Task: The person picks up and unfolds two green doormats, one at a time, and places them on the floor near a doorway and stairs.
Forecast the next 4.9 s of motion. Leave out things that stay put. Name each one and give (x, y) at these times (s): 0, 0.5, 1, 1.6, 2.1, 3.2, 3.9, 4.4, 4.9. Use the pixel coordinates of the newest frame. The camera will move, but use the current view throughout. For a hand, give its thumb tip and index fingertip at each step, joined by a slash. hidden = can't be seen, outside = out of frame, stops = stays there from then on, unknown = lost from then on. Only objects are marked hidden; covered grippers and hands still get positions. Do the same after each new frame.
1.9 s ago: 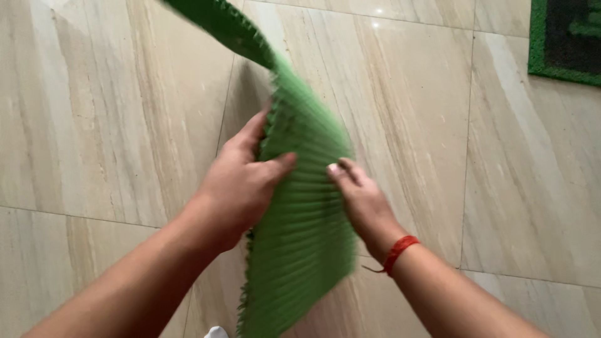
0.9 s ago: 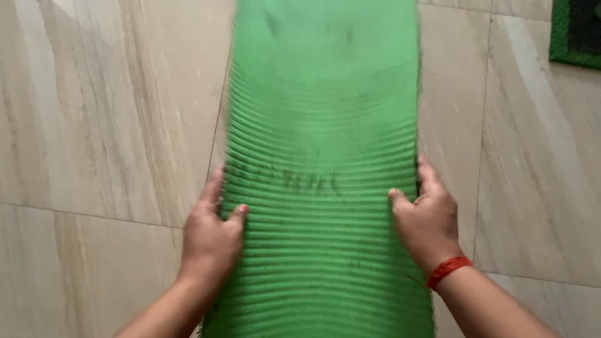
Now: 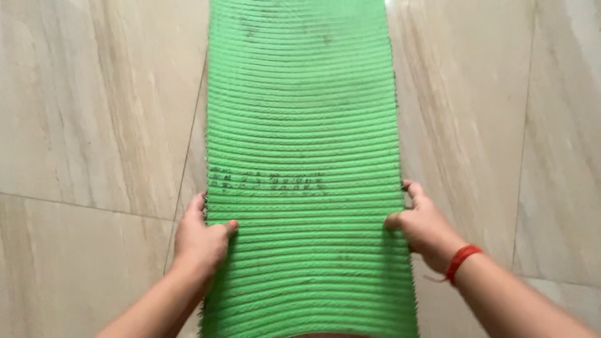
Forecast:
plain green turf doormat with ribbed backing: (302, 150) (317, 62) (309, 148) (323, 56) (305, 140) (306, 124) (294, 47) (292, 137) (296, 132)
left hand: (236, 221)/(223, 196) (225, 175)/(195, 146) (244, 230)/(232, 205) (226, 177)/(188, 138) (241, 226)/(232, 210) (242, 211)/(226, 191) (205, 193)/(173, 160) (229, 234)/(219, 226) (336, 193)/(282, 170)
right hand: (387, 216)/(397, 186) (422, 164)/(468, 120) (393, 206)/(387, 203) (426, 151)/(449, 131) (390, 205)/(386, 194) (380, 189)/(370, 200) (396, 178)/(418, 139) (377, 217)/(375, 214) (333, 216)/(329, 197)

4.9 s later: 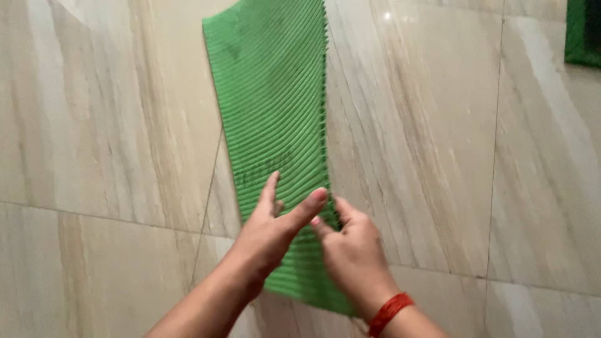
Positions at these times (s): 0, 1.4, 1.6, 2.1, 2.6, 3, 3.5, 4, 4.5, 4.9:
plain green turf doormat with ribbed backing: (277, 141) (283, 156) (286, 166) (297, 59) (300, 166) (305, 144) (271, 132) (306, 135) (278, 180) (290, 133)
left hand: (315, 197)/(269, 178) (209, 218)/(215, 217) (220, 235)/(212, 225) (195, 157)/(139, 130) (228, 227)/(227, 223) (255, 207)/(219, 184) (294, 199)/(270, 161) (292, 217)/(286, 154) (202, 236)/(191, 217) (221, 207)/(206, 160)
right hand: (313, 220)/(311, 201) (366, 201)/(376, 206) (363, 213)/(377, 203) (409, 139)/(436, 112) (381, 214)/(379, 215) (345, 182)/(367, 156) (275, 249)/(264, 228) (361, 156)/(376, 156) (358, 216)/(358, 225) (375, 178)/(401, 166)

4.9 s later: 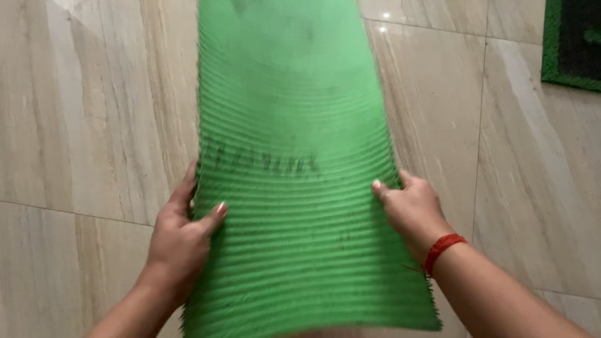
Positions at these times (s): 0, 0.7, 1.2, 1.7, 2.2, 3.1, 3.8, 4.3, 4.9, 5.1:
plain green turf doormat with ribbed backing: (293, 136) (307, 177) (300, 158) (291, 112) (301, 152) (309, 159) (346, 164) (368, 183) (329, 175) (328, 187)
left hand: (225, 209)/(210, 162) (238, 216)/(224, 212) (231, 204)/(228, 190) (237, 181)/(185, 152) (243, 217)/(228, 197) (237, 226)/(234, 218) (273, 184)/(249, 94) (288, 163)/(304, 158) (281, 225)/(303, 185) (298, 242)/(295, 205)
right hand: (376, 181)/(402, 170) (378, 212)/(387, 215) (380, 185)/(382, 175) (410, 100)/(426, 100) (376, 191)/(380, 189) (394, 187)/(395, 193) (387, 187)/(386, 158) (425, 196)/(401, 174) (412, 231)/(396, 187) (363, 238)/(359, 198)

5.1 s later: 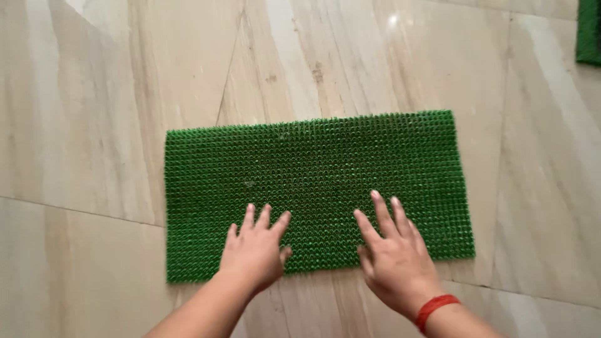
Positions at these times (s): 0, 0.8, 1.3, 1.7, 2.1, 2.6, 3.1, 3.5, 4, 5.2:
plain green turf doormat with ribbed backing: (317, 194) (291, 216) (291, 216) (291, 216) (291, 216) (291, 216) (315, 225) (359, 218) hidden hidden
left hand: (288, 252)/(287, 212) (239, 235)/(234, 188) (286, 212)/(279, 171) (263, 194)/(236, 152) (262, 225)/(249, 177) (236, 207)/(218, 171) (171, 214)/(115, 216) (246, 212)/(251, 207) (405, 326)/(428, 210) unknown
right hand: (358, 248)/(354, 205) (382, 197)/(381, 148) (311, 216)/(311, 171) (277, 166)/(290, 122) (289, 234)/(284, 180) (306, 191)/(326, 150) (405, 216)/(445, 189) (324, 255)/(341, 241) outside/(526, 140) unknown

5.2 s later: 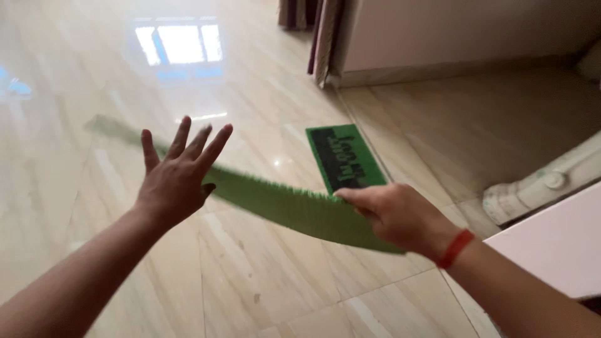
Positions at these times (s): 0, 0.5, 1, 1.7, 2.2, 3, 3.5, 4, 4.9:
plain green turf doormat with ribbed backing: (277, 208) (308, 207) (332, 189) (464, 228) (504, 225) outside (579, 174) outside (594, 137)
left hand: (218, 185)/(230, 121) (266, 188)/(283, 181) (300, 174)/(303, 175) (424, 176)/(432, 169) (493, 169)/(490, 159) outside outside outside outside
right hand: (359, 209)/(338, 195) (399, 226)/(393, 179) (413, 228)/(397, 205) (585, 269)/(567, 245) outside outside outside outside outside

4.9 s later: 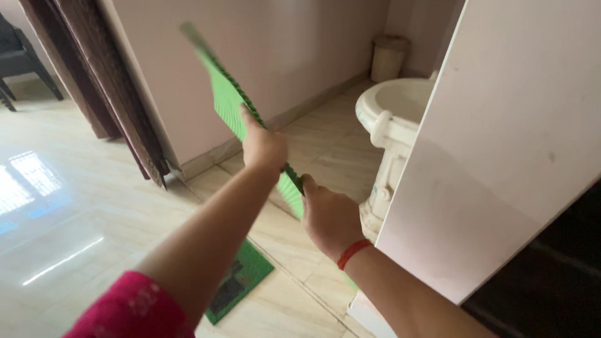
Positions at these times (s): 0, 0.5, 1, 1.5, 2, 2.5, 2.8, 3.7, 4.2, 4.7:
plain green turf doormat with ribbed backing: (277, 169) (273, 168) (264, 146) (219, 204) (154, 237) (65, 291) (58, 285) outside outside outside
left hand: (284, 141)/(241, 106) (264, 143)/(254, 119) (217, 125)/(211, 101) (218, 168)/(219, 145) (166, 210)/(174, 187) (43, 276)/(41, 248) outside outside outside outside
right hand: (304, 198)/(305, 185) (305, 115)/(318, 77) (344, 187)/(358, 166) (253, 155)/(243, 102) (184, 191)/(190, 179) (110, 173)/(75, 135) (9, 238)/outside outside/(10, 260) outside outside

